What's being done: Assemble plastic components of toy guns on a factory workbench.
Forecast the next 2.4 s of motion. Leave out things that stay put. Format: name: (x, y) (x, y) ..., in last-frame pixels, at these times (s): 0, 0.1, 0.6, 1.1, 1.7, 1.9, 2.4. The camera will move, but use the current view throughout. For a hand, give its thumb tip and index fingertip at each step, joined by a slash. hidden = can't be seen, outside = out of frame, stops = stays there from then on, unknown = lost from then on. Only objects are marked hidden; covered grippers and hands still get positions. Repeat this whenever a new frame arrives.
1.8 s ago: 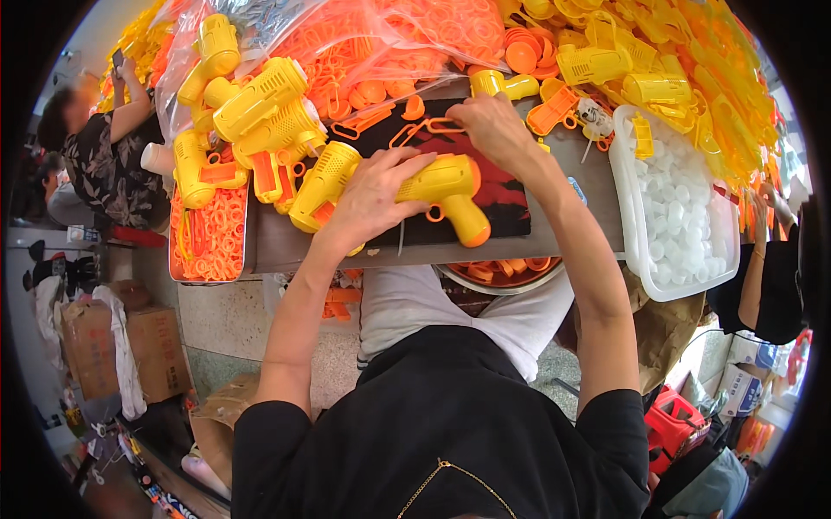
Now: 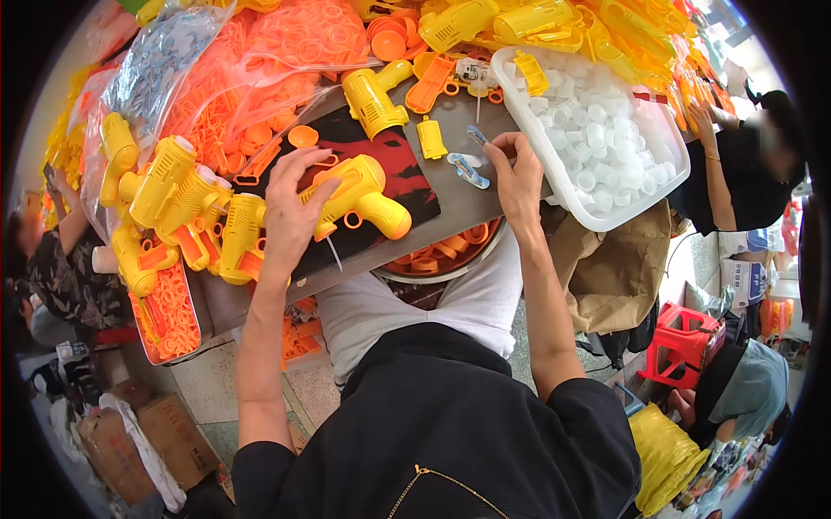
small blue printed sticker: (476, 135) (461, 130) (391, 155) (386, 161) (352, 180) (351, 183) (358, 180)
left hand: (341, 181)/(335, 158) (386, 166)/(376, 135) (359, 165)/(355, 143) (339, 197)/(331, 183) (343, 199)/(335, 184) (343, 199)/(336, 183) (345, 202)/(351, 187)
right hand: (492, 147)/(497, 147) (477, 140)/(482, 139) (408, 145)/(413, 149) (394, 149)/(409, 159) (383, 183)/(363, 170) (371, 174)/(354, 161) (365, 176)/(364, 161)

